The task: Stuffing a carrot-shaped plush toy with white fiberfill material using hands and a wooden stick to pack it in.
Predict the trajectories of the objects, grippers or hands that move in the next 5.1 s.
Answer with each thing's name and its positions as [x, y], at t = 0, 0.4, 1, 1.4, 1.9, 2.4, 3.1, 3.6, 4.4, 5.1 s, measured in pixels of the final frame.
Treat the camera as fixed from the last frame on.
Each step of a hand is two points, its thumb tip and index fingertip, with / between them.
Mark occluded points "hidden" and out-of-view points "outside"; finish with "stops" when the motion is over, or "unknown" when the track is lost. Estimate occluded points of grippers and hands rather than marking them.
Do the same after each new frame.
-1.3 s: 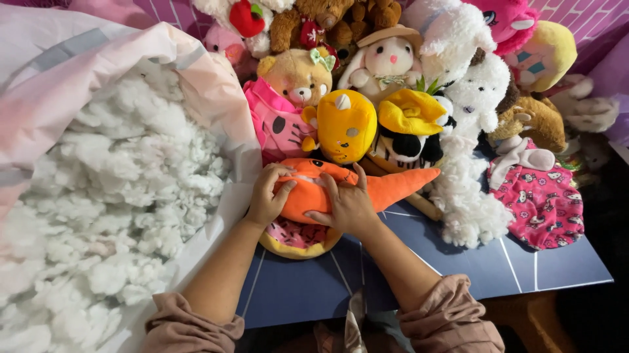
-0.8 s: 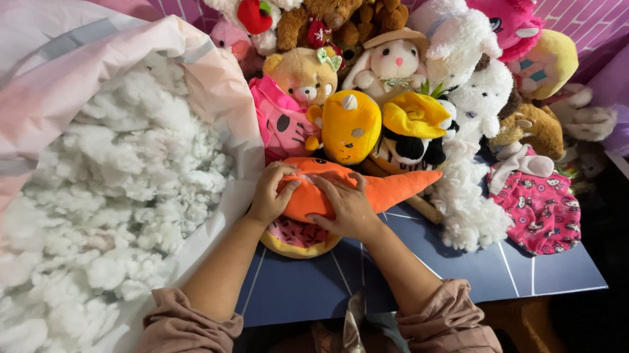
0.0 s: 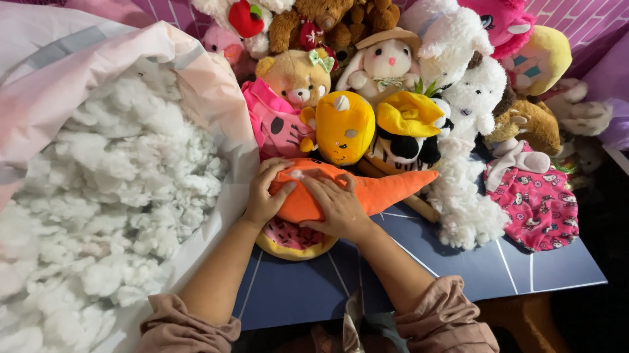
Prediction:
left hand: [295, 181]/[292, 163] [296, 182]/[294, 182] [293, 182]/[285, 184] [293, 182]/[292, 177] [291, 179]/[289, 176] [294, 181]/[290, 177] [287, 174]/[282, 181] stops
right hand: [297, 225]/[301, 178] [299, 227]/[298, 198] [296, 222]/[299, 185] [300, 226]/[289, 189] [296, 222]/[294, 178] [297, 224]/[286, 173] [291, 222]/[299, 171] [292, 218]/[307, 169] [297, 221]/[306, 167] [298, 217]/[311, 168]

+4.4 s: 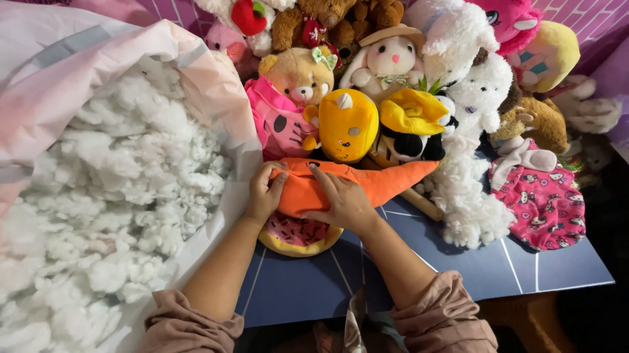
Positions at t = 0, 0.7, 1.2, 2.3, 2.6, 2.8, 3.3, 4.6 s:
orange carrot plush toy: [341, 188] [341, 191] [341, 191] [341, 190] [340, 187] [339, 188] [335, 207] [337, 196]
left hand: [288, 170]/[286, 176] [288, 170]/[287, 174] [289, 171]/[287, 176] [288, 171]/[288, 176] [281, 168]/[283, 175] [280, 168]/[283, 176] [287, 174]/[284, 180] [290, 167]/[285, 158]
right hand: [300, 218]/[309, 164] [302, 214]/[315, 165] [301, 213]/[319, 161] [303, 218]/[311, 178] [321, 224]/[333, 158] [323, 209]/[336, 165] [332, 196]/[349, 199] [339, 194]/[340, 172]

